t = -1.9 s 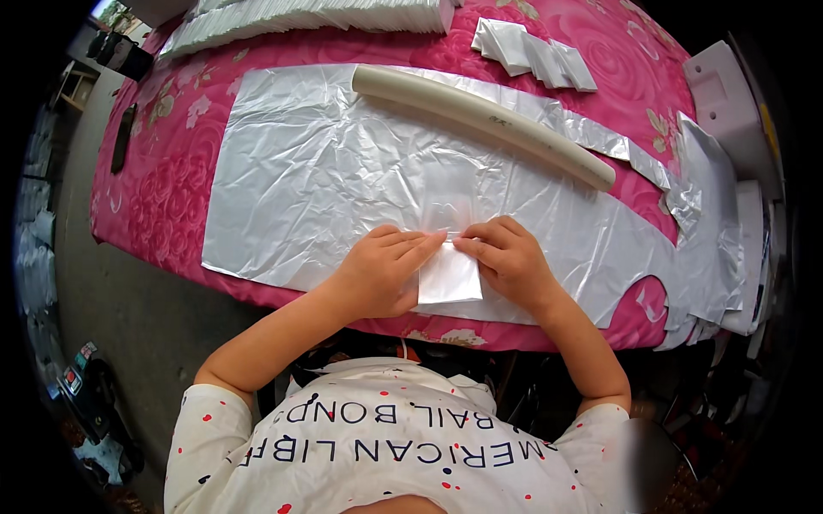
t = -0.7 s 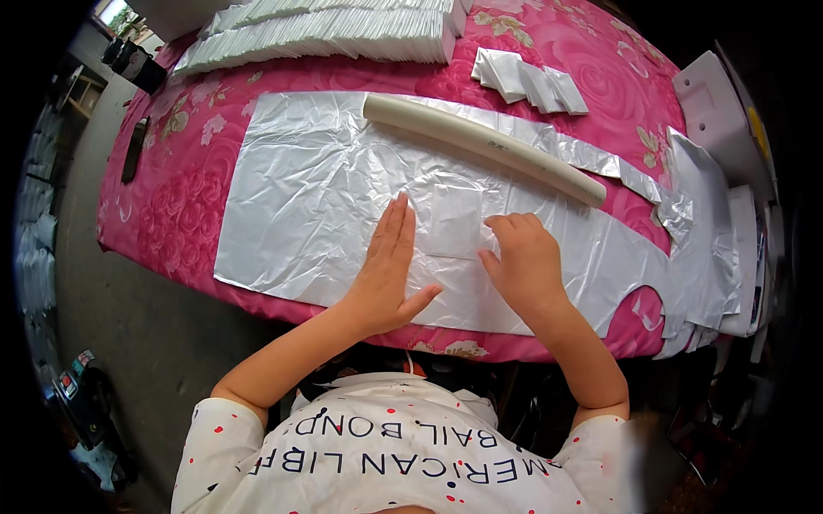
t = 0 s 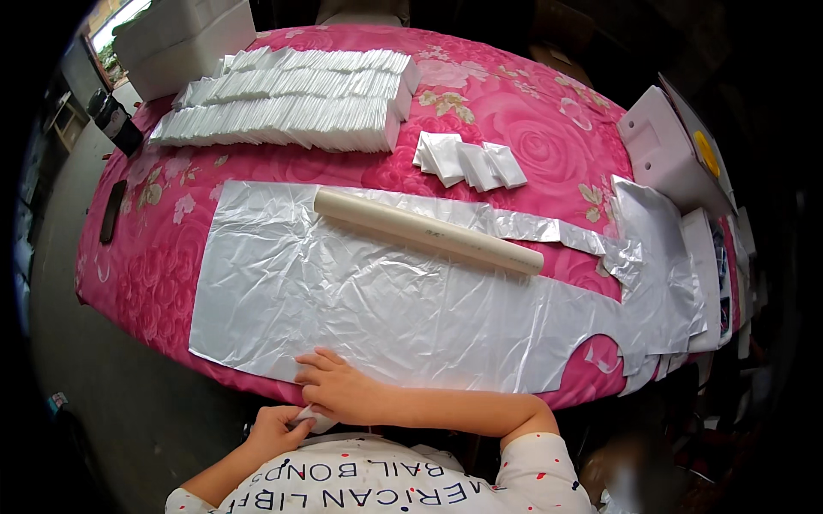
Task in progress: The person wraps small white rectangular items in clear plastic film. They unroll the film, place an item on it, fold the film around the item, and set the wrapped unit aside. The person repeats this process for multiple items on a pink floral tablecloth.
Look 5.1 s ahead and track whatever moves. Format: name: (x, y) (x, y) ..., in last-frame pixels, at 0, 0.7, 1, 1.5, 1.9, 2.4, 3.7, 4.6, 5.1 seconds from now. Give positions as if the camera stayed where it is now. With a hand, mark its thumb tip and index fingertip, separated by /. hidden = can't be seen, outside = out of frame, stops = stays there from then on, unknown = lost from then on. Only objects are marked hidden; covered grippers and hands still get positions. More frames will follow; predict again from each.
cream plastic pipe: (431, 231) (431, 231) (433, 248) (447, 330) (456, 329) hidden (457, 329) (456, 327) (463, 328)
small folded white plastic bag: (318, 419) (519, 171) stops
white plastic bag with handles: (360, 293) (360, 293) (360, 293) (360, 293) (411, 302) (414, 299) (391, 297) (360, 288) (376, 286)
left hand: (308, 425)/(313, 414) (321, 402)/(328, 383) (350, 377)/(361, 355) (449, 363)/(458, 301) (460, 363)/(470, 301) unknown
right hand: (315, 409)/(306, 397) (517, 177)/(530, 167) (477, 274)/(483, 245) (555, 336)/(568, 309) (624, 337)/(629, 332) (621, 330)/(625, 333) (558, 339)/(554, 325) (441, 436)/(452, 429) (443, 434)/(448, 433)

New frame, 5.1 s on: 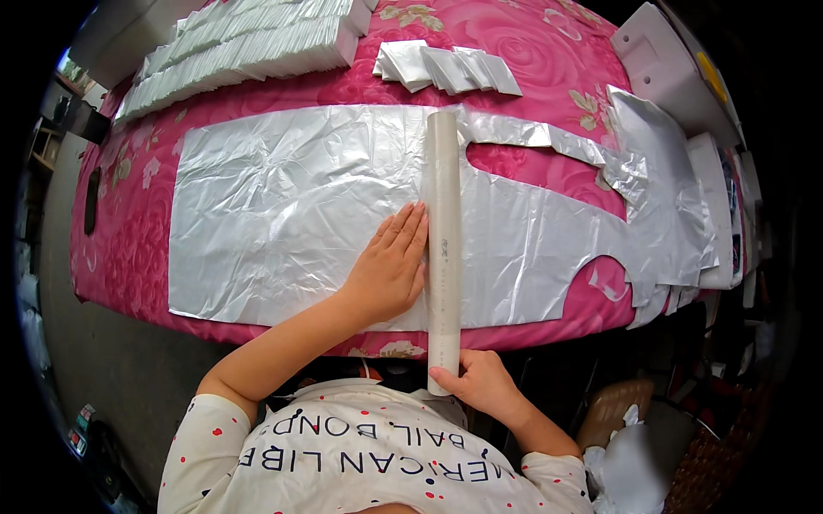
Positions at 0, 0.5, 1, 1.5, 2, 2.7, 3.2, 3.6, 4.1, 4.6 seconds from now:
cream plastic pipe: (444, 247) (441, 247) (441, 247) (441, 247) (441, 247) (434, 247) (229, 254) (202, 245) (205, 248) (287, 225)
white plastic bag with handles: (354, 212) (354, 212) (361, 211) (343, 207) (339, 199) (315, 207) (217, 230) (227, 223) (224, 207) (306, 148)
left hand: (417, 266)/(425, 216) (420, 264)/(421, 216) (417, 267)/(420, 216) (424, 265)/(422, 214) (425, 257)/(427, 212) (369, 114)/(394, 125) (134, 287)/(160, 266) (207, 343)/(181, 316) (209, 360)/(239, 308) (282, 304)/(279, 277)
right hand: (431, 371)/(440, 369) (456, 145)/(439, 169) (629, 147)/(625, 136) (346, 59)/(324, 48) (184, 254)/(188, 200) (442, 286)/(433, 236) (253, 362)/(218, 326) (196, 265)/(172, 230) (172, 212)/(187, 198) (236, 208)/(266, 179)

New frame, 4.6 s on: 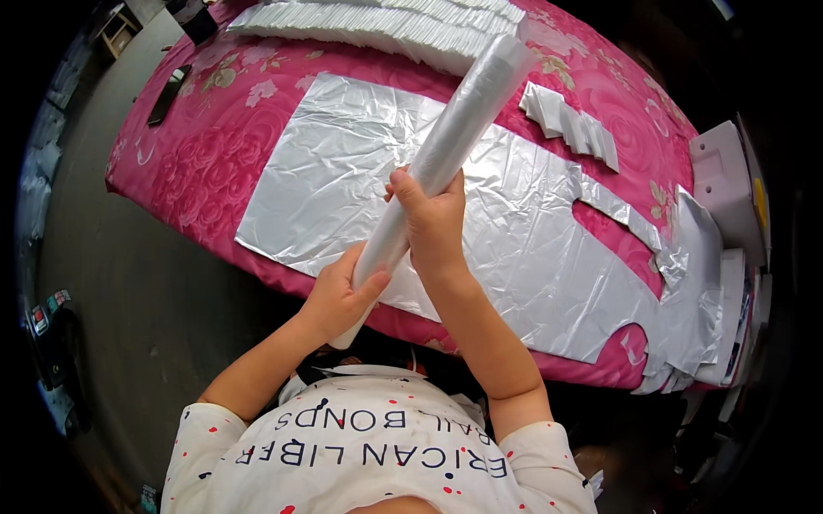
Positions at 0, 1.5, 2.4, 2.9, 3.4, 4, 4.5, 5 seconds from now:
cream plastic pipe: (414, 206) (361, 340) (477, 262) (475, 266) (579, 239) (510, 189) (515, 174) (515, 174)
white plastic bag with handles: (447, 144) (546, 261) (483, 243) (476, 242) (473, 247) (473, 253) (466, 280) (467, 289)
left hand: (386, 277)/(379, 250) (293, 383)/(312, 366) (418, 355)/(451, 309) (423, 377)/(454, 327) (413, 369)/(457, 326) (427, 352)/(465, 338) (426, 355)/(455, 345) (439, 317)/(467, 274)
right hand: (396, 170)/(419, 156) (621, 218)/(617, 223) (536, 182)/(535, 188) (476, 287)/(477, 248) (573, 273)/(597, 239) (507, 204)/(508, 172) (473, 326)/(457, 290) (484, 307)/(476, 288)

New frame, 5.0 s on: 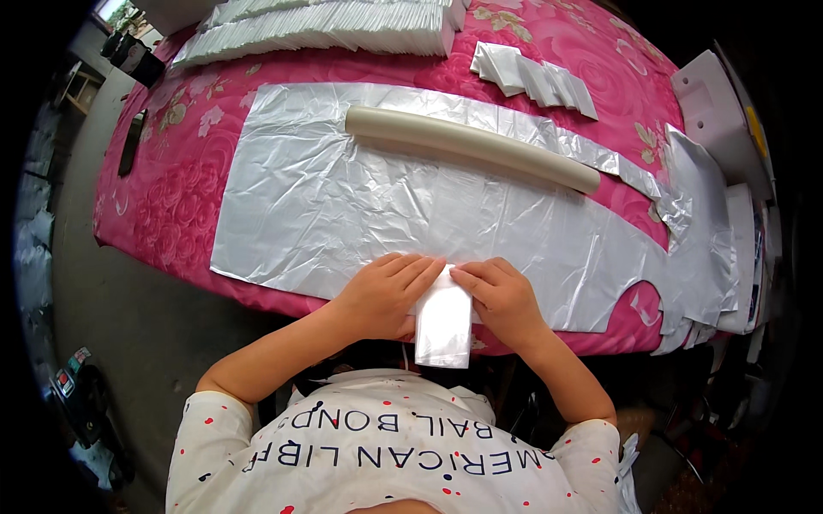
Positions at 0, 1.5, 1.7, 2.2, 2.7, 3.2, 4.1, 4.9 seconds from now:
white plastic bag with handles: (446, 276) (457, 221) (459, 219) (447, 271) (447, 236) (446, 229) (464, 253) (535, 161)
left hand: (422, 309)/(442, 260) (429, 272)/(438, 245) (423, 266)/(433, 252) (419, 314)/(439, 294) (426, 252)/(415, 210) (449, 276)/(462, 226) (472, 296)/(450, 211) (339, 347)/(341, 339)
right hand: (470, 291)/(456, 273) (479, 244)/(464, 213) (484, 237)/(466, 210) (468, 291)/(455, 278) (466, 244)/(469, 254) (462, 234)/(473, 254) (482, 263)/(493, 252) (337, 330)/(316, 296)

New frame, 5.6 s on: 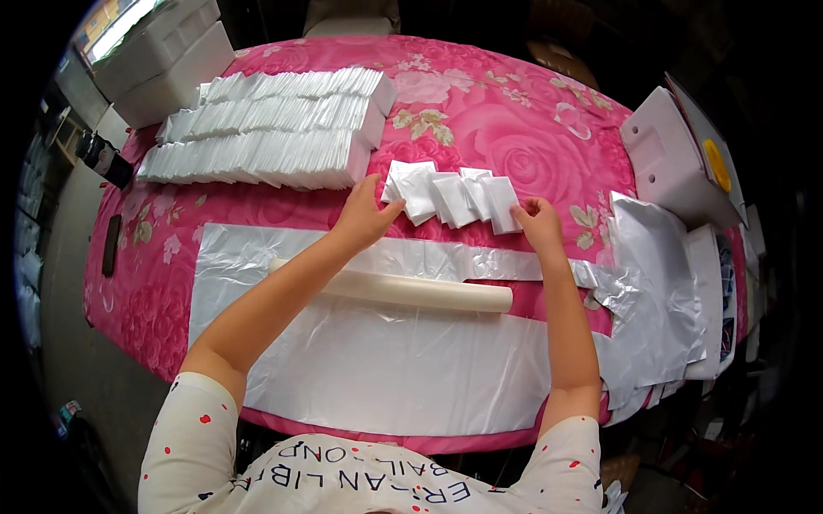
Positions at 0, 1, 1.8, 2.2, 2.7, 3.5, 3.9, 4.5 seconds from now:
bunch of folded white plastic bags: (451, 197) (439, 225) (396, 388) (393, 385) (392, 384) (411, 378) (427, 317) (420, 90)
left hand: (398, 202)/(376, 174) (436, 237)/(419, 187) (406, 418)/(359, 326) (406, 404)/(367, 326) (408, 389)/(381, 328) (394, 387)/(395, 339) (415, 341)/(420, 286) (436, 117)/(406, 104)
right hand: (513, 206)/(522, 203) (440, 237)/(442, 207) (394, 395)/(409, 349) (386, 402)/(413, 337) (409, 390)/(389, 348) (423, 378)/(428, 337) (439, 340)/(443, 284) (430, 104)/(428, 92)

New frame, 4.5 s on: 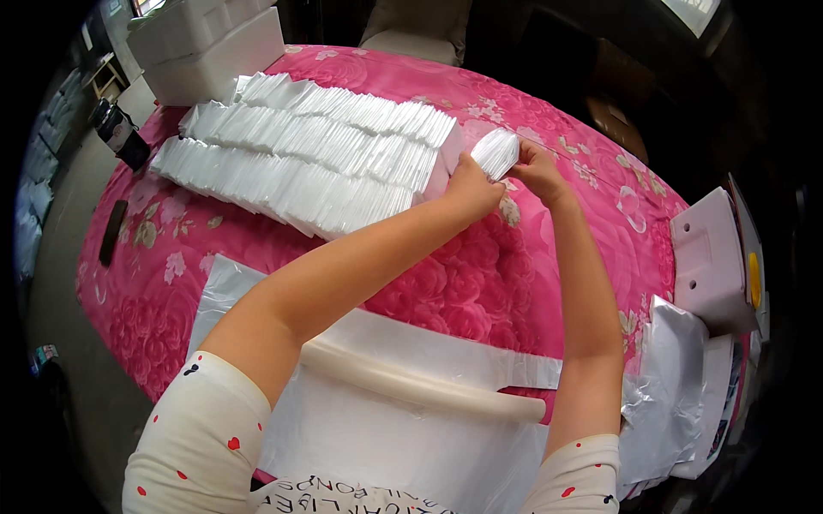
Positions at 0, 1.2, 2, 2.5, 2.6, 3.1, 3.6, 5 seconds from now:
cream plastic pipe: (414, 387) (414, 387) (414, 387) (414, 387) (414, 387) (421, 387) (410, 471) (444, 478)
bunch of folded white plastic bags: (495, 154) (463, 147) stops
white plastic bag with handles: (366, 418) (366, 418) (366, 418) (366, 418) (366, 418) (366, 418) (366, 418) (386, 473)
left hand: (502, 185)/(469, 160) (490, 304)/(499, 238) (440, 336)/(459, 267) (425, 340)/(446, 273) (419, 343)/(440, 275) (368, 443)/(387, 403) (412, 494)/(427, 456) outside/(484, 491)
right hand: (496, 166)/(496, 151) (453, 176)/(477, 138) (468, 187)/(487, 130) (466, 185)/(494, 123) (471, 190)/(504, 127) (476, 425)/(481, 385) (427, 492)/(435, 468) (497, 508)/(506, 513)

